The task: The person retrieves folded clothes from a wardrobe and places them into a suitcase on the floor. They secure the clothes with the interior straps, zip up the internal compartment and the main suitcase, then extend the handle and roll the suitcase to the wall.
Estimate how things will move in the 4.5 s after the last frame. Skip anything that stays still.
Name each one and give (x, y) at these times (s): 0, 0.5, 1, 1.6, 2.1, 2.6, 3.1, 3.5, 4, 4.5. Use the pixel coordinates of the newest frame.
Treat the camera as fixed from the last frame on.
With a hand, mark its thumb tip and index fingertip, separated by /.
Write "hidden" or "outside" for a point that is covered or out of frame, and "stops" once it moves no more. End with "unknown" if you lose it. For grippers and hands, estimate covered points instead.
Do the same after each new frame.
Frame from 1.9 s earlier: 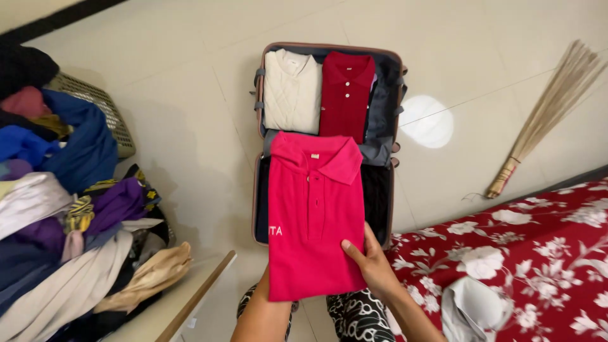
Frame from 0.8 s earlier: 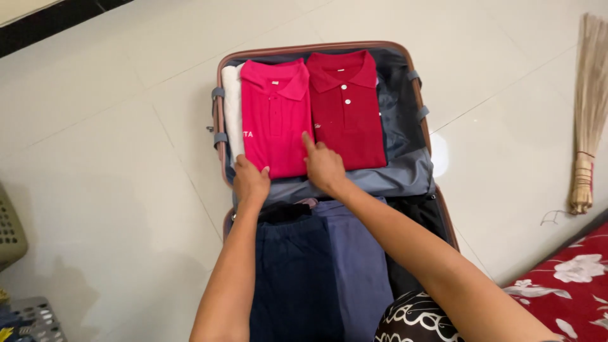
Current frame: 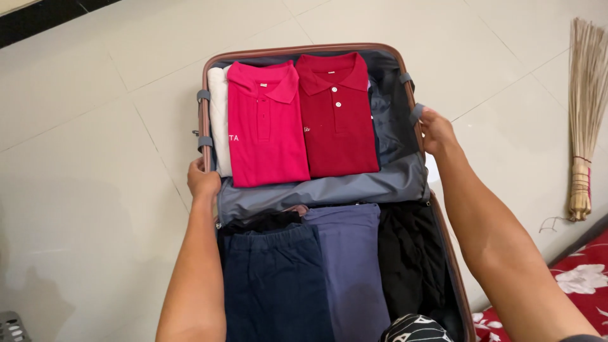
left hand: (216, 171)/(204, 157) (209, 158)/(209, 149) (163, 113)/(150, 112) (205, 105)/(203, 110) (240, 125)/(236, 130) (235, 132)/(222, 118) (245, 111)/(238, 109) (275, 85)/(270, 82) (307, 131)/(302, 116) (311, 131)/(307, 115)
right hand: (425, 109)/(415, 110) (453, 69)/(450, 68) (426, 118)/(430, 118) (428, 82)/(437, 80) (366, 101)/(363, 89) (349, 119)/(349, 103) (351, 122)/(354, 105) (347, 125)/(353, 112) (331, 127)/(328, 112) (322, 130)/(318, 117)

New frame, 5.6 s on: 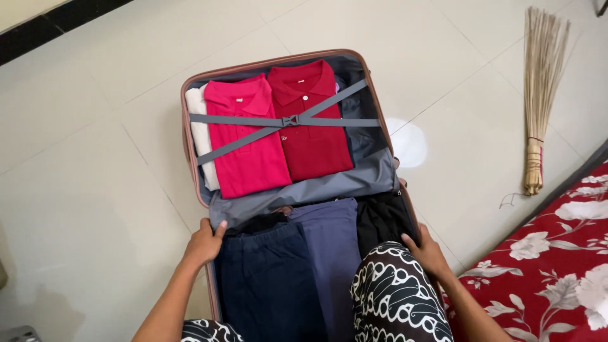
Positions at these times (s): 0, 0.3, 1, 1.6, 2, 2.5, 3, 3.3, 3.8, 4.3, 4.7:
rose-gold hard-shell suitcase: (304, 190) (306, 191) (309, 179) (313, 202) (313, 202) (313, 202) (313, 202) (308, 175) (301, 165) (299, 169) (295, 171)
left hand: (223, 221)/(207, 221) (222, 211)/(218, 209) (233, 169)/(232, 172) (223, 208)/(221, 199) (220, 254)/(231, 246) (254, 256)/(250, 248) (281, 246)/(275, 241) (228, 228)/(220, 218) (229, 234)/(232, 232) (239, 227)/(234, 229) (239, 220)/(237, 228)
right hand: (404, 231)/(412, 219) (414, 224)/(417, 224) (377, 144)/(388, 134) (412, 176)/(408, 162) (425, 220)/(404, 210) (410, 212)/(401, 207) (353, 209)/(348, 207) (246, 168)/(245, 165) (229, 161)/(233, 157) (235, 159)/(235, 155) (233, 178)/(233, 176)

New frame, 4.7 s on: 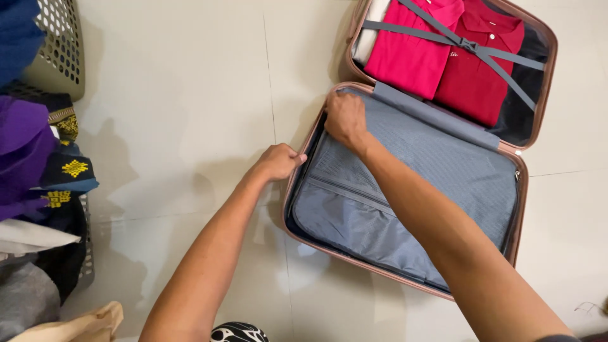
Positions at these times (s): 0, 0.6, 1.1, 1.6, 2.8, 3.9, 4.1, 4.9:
rose-gold hard-shell suitcase: (432, 122) (447, 114) (433, 140) (442, 146) (439, 149) (453, 130) (447, 144) (452, 145)
left hand: (306, 158)/(295, 167) (307, 151)/(298, 164) (304, 161)/(298, 157) (291, 192)/(292, 188) (281, 198)/(284, 195) (297, 219)/(308, 205) (304, 225)/(310, 208) (405, 272)/(409, 260)
right hand: (330, 110)/(331, 108) (295, 222)/(296, 218) (288, 215)/(288, 213) (308, 209)/(311, 201) (302, 214)/(313, 197) (299, 201)/(306, 199) (325, 211)/(323, 207) (463, 277)/(460, 271)

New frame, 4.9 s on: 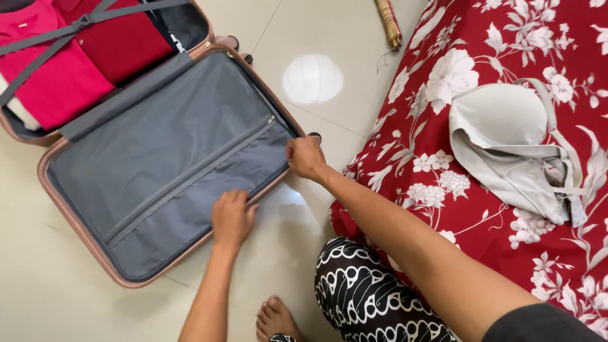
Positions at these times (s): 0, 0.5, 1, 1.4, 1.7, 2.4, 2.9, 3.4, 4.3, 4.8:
rose-gold hard-shell suitcase: (143, 119) (148, 117) (155, 133) (171, 142) (166, 143) (142, 121) (151, 132) (100, 139) outside (96, 49)
left hand: (254, 207)/(245, 199) (275, 199)/(271, 198) (273, 220)/(274, 217) (288, 224)/(284, 221) (244, 222)/(238, 223) (124, 286)/(96, 291) (145, 293)/(142, 286) outside/(47, 335) outside (22, 80)/outside
right hand: (296, 159)/(290, 158) (305, 154)/(298, 156) (283, 121)/(278, 123) (255, 81)/(247, 82) (261, 97)/(262, 77) (290, 139)/(299, 142) (302, 171)/(308, 165) (329, 135)/(326, 128) outside outside

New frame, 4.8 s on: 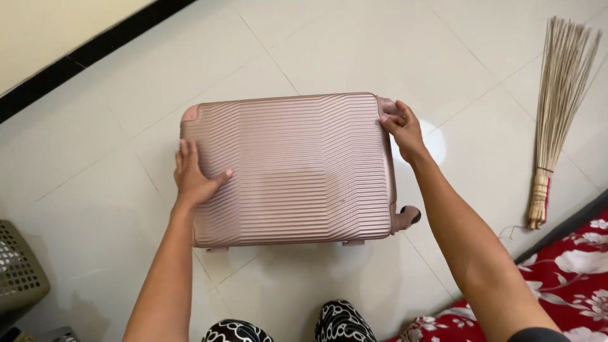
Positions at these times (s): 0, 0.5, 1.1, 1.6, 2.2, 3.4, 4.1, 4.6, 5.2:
rose-gold hard-shell suitcase: (290, 171) (290, 171) (271, 156) (277, 162) (305, 167) (293, 176) (268, 172) (261, 190) (253, 185)
left hand: (227, 171)/(181, 143) (201, 229)/(192, 221) (249, 190)/(196, 182) (309, 252)/(254, 212) (274, 254)/(283, 215) (320, 264)/(315, 231) (259, 268)/(234, 228) (193, 281)/(190, 232) (164, 251)/(163, 215)
right hand: (384, 119)/(399, 102) (395, 163)/(384, 168) (338, 203)/(325, 204) (301, 239)/(300, 227) (275, 221)/(274, 215) (343, 214)/(348, 220) (361, 217)/(365, 218) (332, 259)/(339, 259) (324, 217)/(325, 218)

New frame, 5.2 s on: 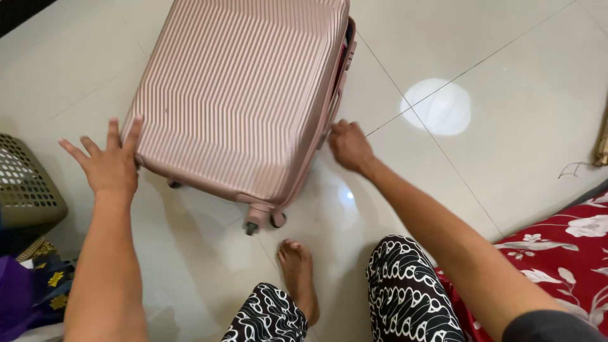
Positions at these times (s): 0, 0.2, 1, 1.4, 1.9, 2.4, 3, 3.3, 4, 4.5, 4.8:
rose-gold hard-shell suitcase: (242, 90) (246, 76) (236, 72) (238, 78) (244, 84) (239, 91) (211, 98) (212, 103) (216, 101) (221, 98) (239, 93)
left hand: (143, 164)/(139, 119) (199, 127)/(185, 91) (273, 177)/(258, 122) (190, 176)/(194, 122) (236, 156)/(230, 115) (248, 168)/(239, 129) (218, 170)/(183, 122) (229, 163)/(187, 121) (232, 163)/(193, 119) (313, 179)/(324, 137) (298, 184)/(328, 152)
right hand: (330, 144)/(330, 147) (284, 187)/(288, 189) (332, 100)/(339, 103) (287, 153)/(292, 156) (340, 139)/(343, 140) (355, 149)/(357, 153) (300, 204)/(304, 204) (291, 198)/(293, 205) (315, 190)/(322, 196) (318, 188)/(319, 188) (323, 185)/(324, 189)

